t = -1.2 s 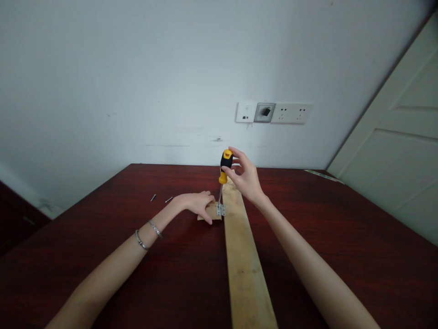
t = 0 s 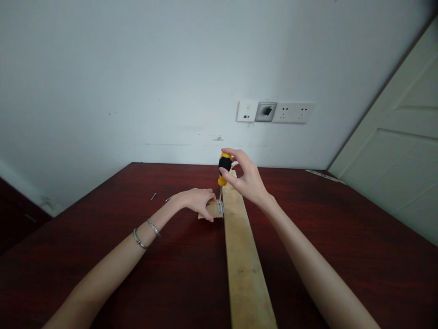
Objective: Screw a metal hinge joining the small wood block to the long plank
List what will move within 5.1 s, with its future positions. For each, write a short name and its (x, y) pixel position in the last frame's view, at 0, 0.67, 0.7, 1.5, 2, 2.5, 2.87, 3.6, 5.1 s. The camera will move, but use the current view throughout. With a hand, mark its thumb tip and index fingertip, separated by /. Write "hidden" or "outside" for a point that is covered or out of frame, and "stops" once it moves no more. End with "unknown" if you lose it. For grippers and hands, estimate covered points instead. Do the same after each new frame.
right hand: (223, 171)/(220, 151) (223, 170)/(221, 148) (224, 170)/(222, 148) (225, 168)/(225, 148) (227, 168)/(228, 145) (228, 167)/(227, 147) (226, 167)/(229, 145) (231, 164)/(235, 143) (230, 165)/(234, 144)

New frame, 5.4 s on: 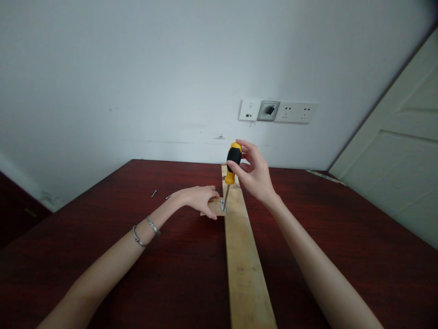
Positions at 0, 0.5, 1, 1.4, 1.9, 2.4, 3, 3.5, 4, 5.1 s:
right hand: (231, 164)/(235, 143) (229, 165)/(235, 144) (230, 166)/(235, 145) (235, 168)/(236, 146) (232, 165)/(233, 144) (235, 164)/(233, 143) (227, 167)/(227, 147) (226, 170)/(227, 147) (228, 167)/(230, 142) (230, 167)/(230, 141)

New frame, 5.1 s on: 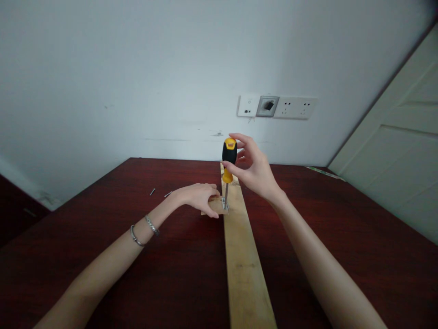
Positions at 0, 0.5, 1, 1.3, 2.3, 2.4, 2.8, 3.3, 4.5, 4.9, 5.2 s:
yellow and black screwdriver: (228, 174) (231, 173) (243, 167) (250, 172) (241, 194) (243, 198) (238, 204) stops
small wood block: (216, 206) (215, 206) (213, 204) (213, 202) (210, 195) (210, 194) (211, 195) (211, 195) (214, 199) stops
metal hinge: (225, 204) (224, 203) (222, 201) (221, 199) (219, 192) (218, 191) (219, 192) (219, 192) (223, 196) stops
left hand: (219, 219)/(218, 202) (218, 219)/(219, 200) (216, 218)/(217, 199) (216, 216)/(216, 197) (213, 208)/(212, 192) (213, 207)/(211, 192) (214, 207)/(213, 192) (214, 207)/(215, 190) (217, 211)/(216, 194) stops
right hand: (227, 164)/(228, 138) (232, 163)/(235, 135) (246, 151)/(253, 127) (249, 154)/(255, 137) (232, 175)/(235, 169) (231, 180)/(234, 174) (232, 187)/(234, 186) (228, 189)/(234, 185) (223, 191)/(222, 191) (224, 191)/(223, 192) (225, 186)/(224, 188)

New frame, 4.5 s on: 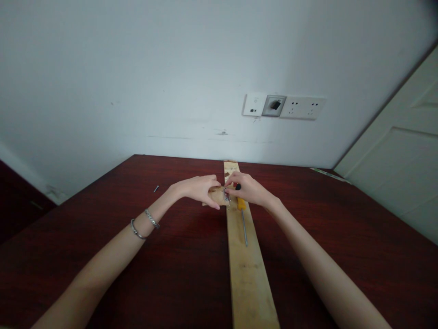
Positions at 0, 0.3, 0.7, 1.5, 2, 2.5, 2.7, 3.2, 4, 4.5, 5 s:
small wood block: (218, 197) (218, 198) (218, 199) (159, 181) (146, 188) (144, 192) (149, 200) (158, 206) (160, 205) (163, 202) (146, 182)
metal hinge: (227, 196) (227, 196) (226, 196) (168, 177) (157, 185) (156, 187) (161, 196) (173, 203) (175, 200) (178, 196) (183, 181)
silver screw: (225, 192) (226, 192) (227, 188) (183, 197) (176, 197) (171, 199) stops
left hand: (221, 210)/(219, 193) (221, 211)/(220, 193) (220, 212)/(221, 194) (159, 192)/(163, 178) (146, 200)/(151, 184) (146, 205)/(152, 187) (150, 213)/(158, 193) (159, 219)/(160, 202) (160, 220)/(167, 198) (161, 215)/(168, 197) (150, 192)/(149, 181)
right hand: (227, 190)/(226, 190) (228, 191)/(227, 191) (230, 185)/(228, 187) (184, 193)/(185, 195) (175, 196)/(178, 195) (165, 180)/(162, 184) (163, 190)/(161, 194) (169, 197)/(172, 197) (177, 194)/(174, 194) (178, 189)/(176, 189) (184, 175)/(181, 176)

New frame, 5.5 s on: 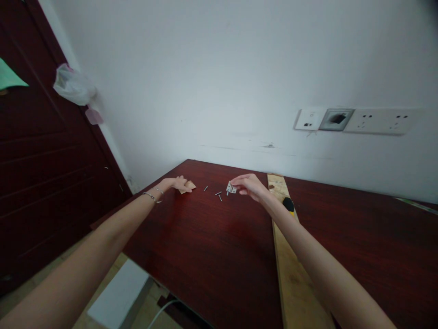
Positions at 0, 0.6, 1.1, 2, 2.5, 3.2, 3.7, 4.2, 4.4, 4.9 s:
yellow and black screwdriver: (292, 212) (292, 212) (292, 212) (292, 212) (292, 212) (292, 212) (292, 212) (292, 212) (292, 221) (315, 217)
metal hinge: (231, 188) (231, 190) (227, 193) (228, 197) (212, 200) (197, 210) stops
silver screw: (227, 193) (226, 194) (226, 194) (225, 195) (206, 187) (168, 192) stops
left hand: (191, 194)/(187, 187) (222, 209)/(225, 193) (227, 202)/(224, 190) (229, 200)/(227, 197) (208, 180)/(208, 181) (174, 193)/(170, 192) (175, 193)/(170, 192) unknown
right hand: (232, 183)/(230, 184) (231, 185)/(229, 184) (228, 188)/(226, 188) (227, 191)/(225, 192) (213, 196)/(211, 196) (194, 207)/(197, 207) (194, 208)/(197, 208) (237, 192)/(236, 190) (275, 197)/(283, 193) (308, 205)/(307, 205)

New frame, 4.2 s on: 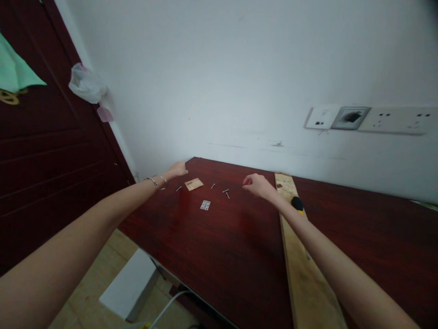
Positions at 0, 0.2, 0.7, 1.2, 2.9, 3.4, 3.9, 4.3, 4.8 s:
yellow and black screwdriver: (300, 209) (303, 219) (328, 215) (421, 253) (226, 199) (221, 201) (219, 201) (195, 210) (182, 214)
long wooden plank: (302, 257) (302, 257) (312, 255) (310, 241) hidden (184, 167) (182, 170) (181, 171) hidden
right hand: (245, 189)/(244, 187) (283, 195)/(292, 192) (318, 204)/(316, 205) (391, 232)/(383, 231) (220, 203)/(221, 203) (217, 204)/(219, 204) (216, 203)/(218, 198) (185, 215)/(187, 209) (172, 221)/(175, 209)

